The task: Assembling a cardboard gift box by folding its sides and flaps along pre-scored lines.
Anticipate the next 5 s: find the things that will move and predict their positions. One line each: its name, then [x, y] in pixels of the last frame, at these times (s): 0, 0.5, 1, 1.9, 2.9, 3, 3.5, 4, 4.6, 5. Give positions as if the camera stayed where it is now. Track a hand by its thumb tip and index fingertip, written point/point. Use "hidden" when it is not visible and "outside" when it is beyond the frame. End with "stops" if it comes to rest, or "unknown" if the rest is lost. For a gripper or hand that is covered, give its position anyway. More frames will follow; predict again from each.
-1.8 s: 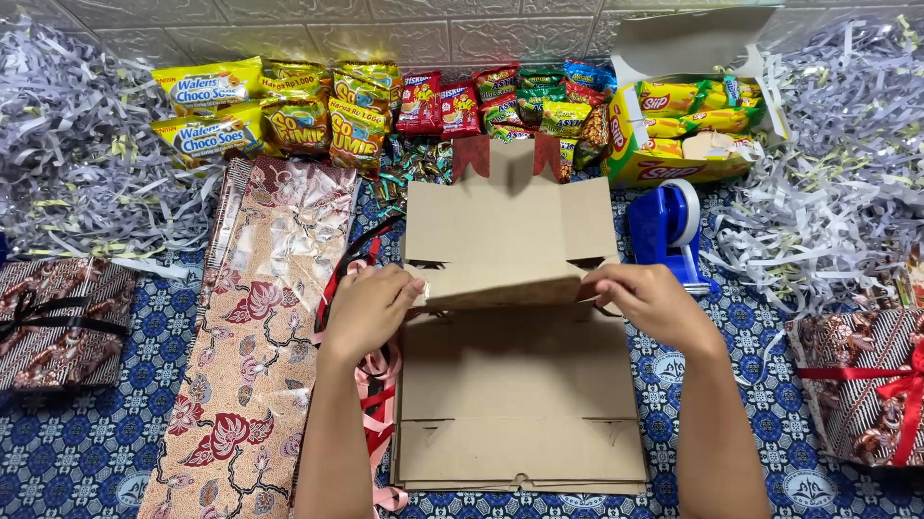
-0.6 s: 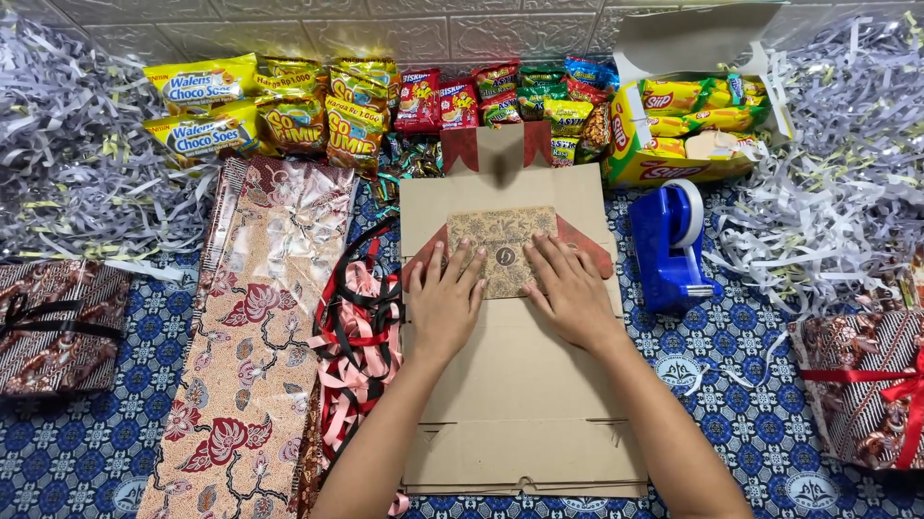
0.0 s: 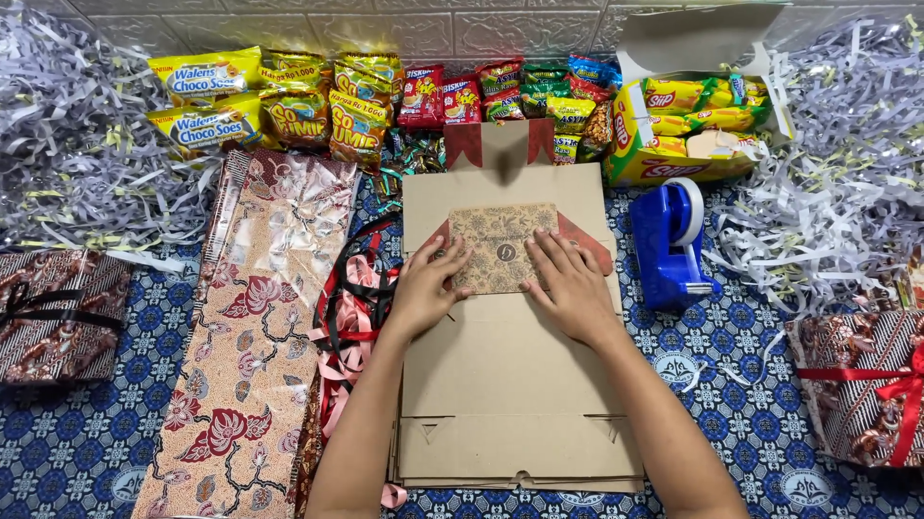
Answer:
left hand: [474, 295]/[472, 254] [468, 291]/[466, 257] [483, 294]/[467, 255] [494, 292]/[465, 259] [504, 286]/[494, 267] [502, 284]/[504, 262] [501, 287]/[515, 255] [501, 286]/[514, 254] [505, 288]/[498, 250] [489, 298]/[489, 255]
right hand: [522, 285]/[529, 244] [522, 283]/[527, 243] [522, 283]/[528, 243] [523, 284]/[528, 244] [507, 288]/[530, 254] [510, 289]/[530, 254] [517, 287]/[526, 258] [529, 284]/[525, 260] [545, 281]/[529, 267] [544, 281]/[528, 267]

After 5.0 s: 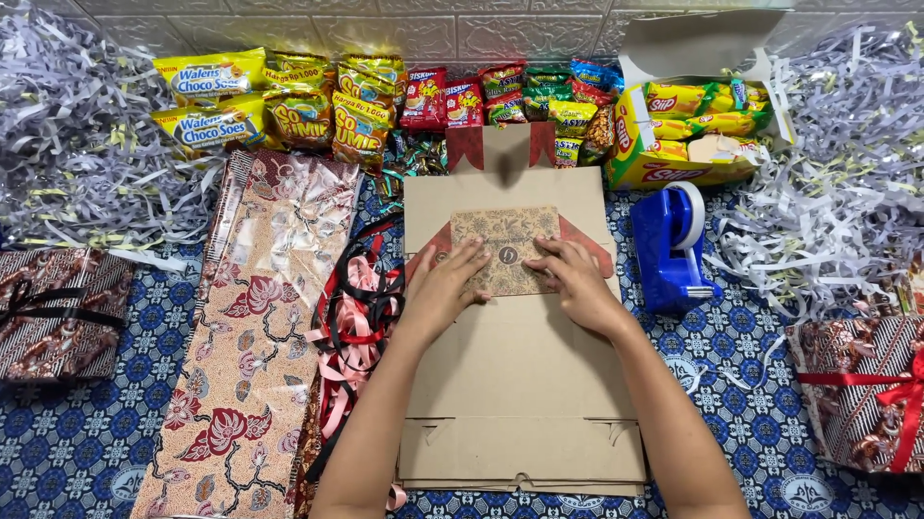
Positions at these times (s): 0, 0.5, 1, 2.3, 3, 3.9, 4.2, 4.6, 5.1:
right hand: [546, 283]/[529, 270] [543, 283]/[528, 270] [544, 283]/[531, 271] [513, 292]/[531, 269] [520, 291]/[529, 267] [541, 293]/[529, 265] [547, 292]/[531, 266] [550, 292]/[534, 266] [519, 289]/[537, 272]

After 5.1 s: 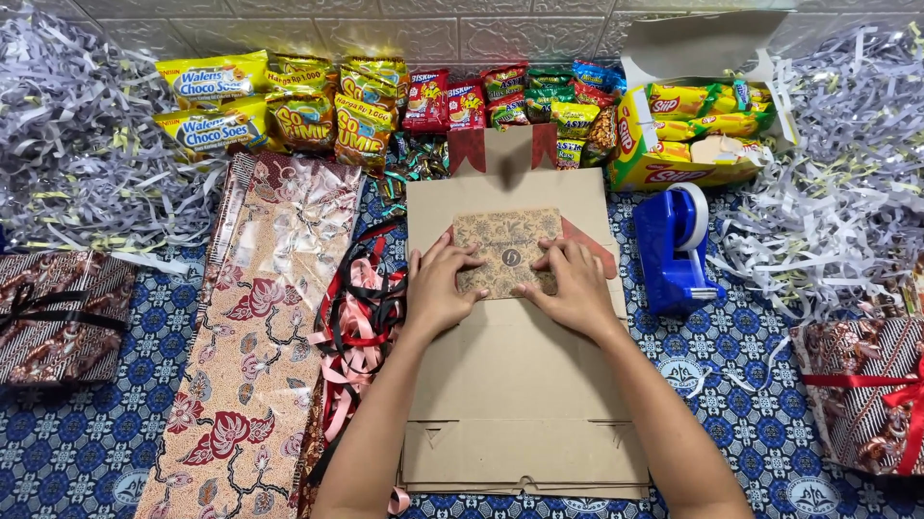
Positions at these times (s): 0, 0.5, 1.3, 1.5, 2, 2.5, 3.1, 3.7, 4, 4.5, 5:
brown cardboard gift box blank with floral print and red tabs: [508, 229] [509, 228] [509, 228] [507, 230] [512, 235] [515, 246] [515, 254] stops
left hand: [488, 294]/[485, 265] [499, 293]/[481, 267] [503, 293]/[481, 266] [503, 288]/[477, 264] [481, 264]/[454, 233] [492, 263]/[472, 250] [496, 272]/[498, 272] [506, 285]/[509, 292] [500, 289]/[515, 293] [480, 300]/[501, 299] [464, 294]/[490, 290]
right hand: [521, 290]/[539, 273] [518, 292]/[541, 272] [533, 291]/[538, 270] [535, 286]/[537, 267] [542, 269]/[568, 218] [572, 254]/[574, 249] [576, 265]/[574, 272] [545, 285]/[551, 297] [539, 290]/[541, 296] [546, 293]/[537, 305] [577, 292]/[574, 286]

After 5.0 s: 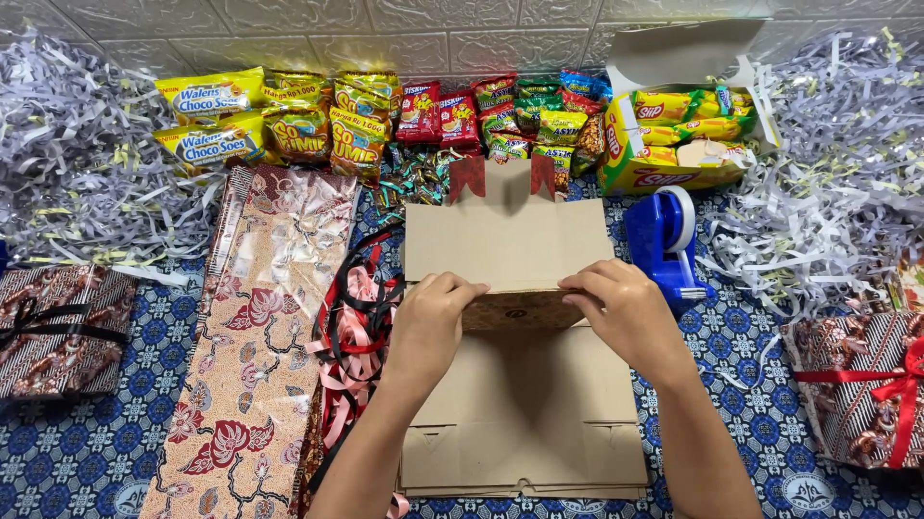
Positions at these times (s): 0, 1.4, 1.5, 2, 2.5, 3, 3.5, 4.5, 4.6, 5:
left hand: [457, 299]/[483, 295] [503, 307]/[507, 307] [504, 312]/[507, 311] [502, 298]/[505, 297] [475, 292]/[485, 287] [461, 291]/[475, 286] [490, 301]/[496, 301] [496, 297]/[506, 303] [498, 295]/[508, 297] [482, 296]/[495, 292]
right hand: [568, 295]/[564, 289] [545, 299]/[538, 309] [546, 301]/[536, 311] [544, 290]/[547, 297] [578, 291]/[573, 294] [584, 287]/[578, 289] [557, 299]/[560, 302] [536, 297]/[532, 300] [536, 300]/[539, 294] [548, 290]/[546, 287]

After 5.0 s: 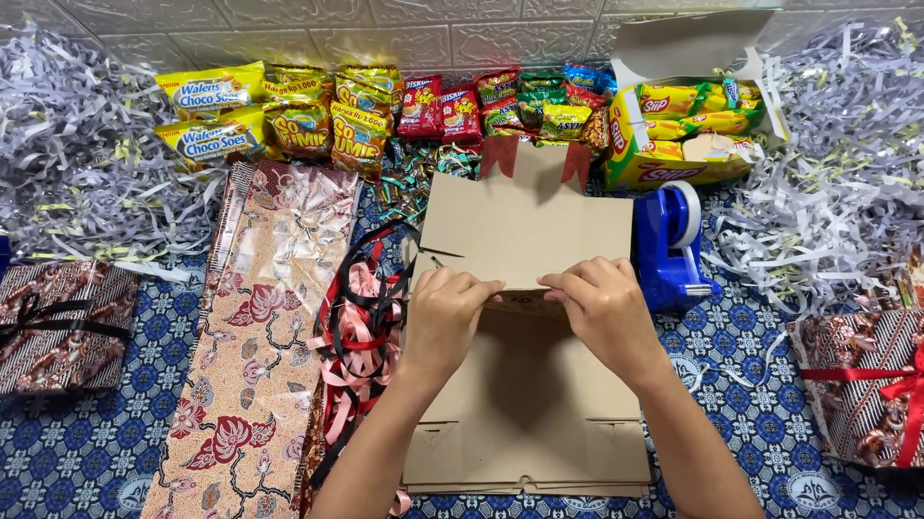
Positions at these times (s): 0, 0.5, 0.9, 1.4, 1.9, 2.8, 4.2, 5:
brown cardboard gift box blank with floral print and red tabs: [524, 257] [521, 253] [511, 252] [510, 253] [512, 250] [516, 246] [511, 249] [512, 241]
left hand: [483, 292]/[497, 288] [477, 290]/[486, 290] [479, 293]/[490, 294] [488, 295]/[500, 294] [484, 303]/[470, 287] [473, 297]/[468, 291] [459, 283]/[457, 299] [451, 285]/[458, 285]
right hand: [550, 287]/[548, 284] [586, 276]/[574, 288] [568, 280]/[566, 287] [562, 283]/[553, 289] [547, 290]/[550, 267] [601, 286]/[612, 261] [584, 271]/[589, 284] [566, 271]/[576, 267]

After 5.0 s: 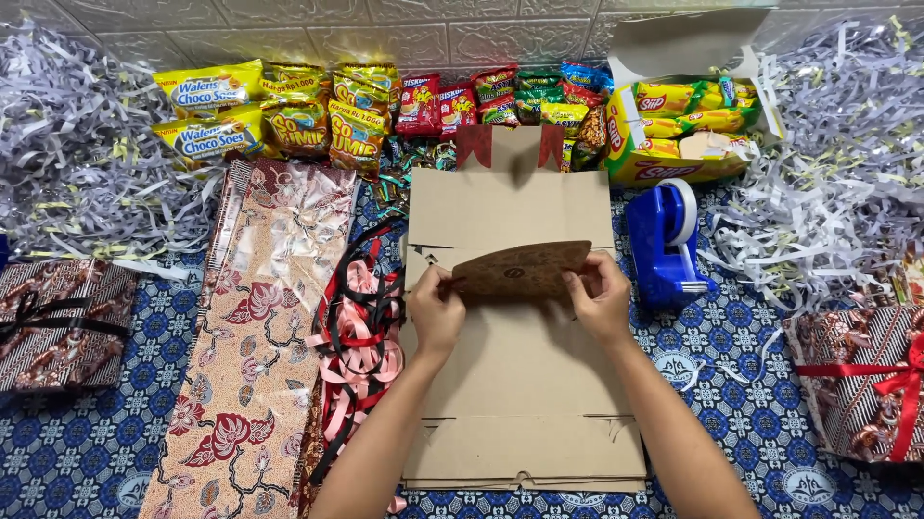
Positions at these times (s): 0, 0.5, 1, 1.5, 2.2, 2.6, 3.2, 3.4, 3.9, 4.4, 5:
left hand: [449, 282]/[456, 282] [456, 283]/[464, 272] [467, 282]/[471, 280] [469, 284]/[473, 295] [464, 286]/[466, 297] [461, 288]/[467, 290] [461, 280]/[463, 287] [461, 278]/[463, 282] [462, 275]/[467, 274] [461, 277]/[463, 278] [456, 279]/[463, 280]
right hand: [563, 268]/[573, 264] [571, 272]/[575, 274] [570, 269]/[572, 275] [591, 264]/[582, 279] [578, 267]/[573, 272] [586, 272]/[575, 284] [593, 287]/[577, 286] [584, 274]/[577, 286] [568, 271]/[574, 283] [568, 277]/[571, 274] [568, 281]/[564, 275]

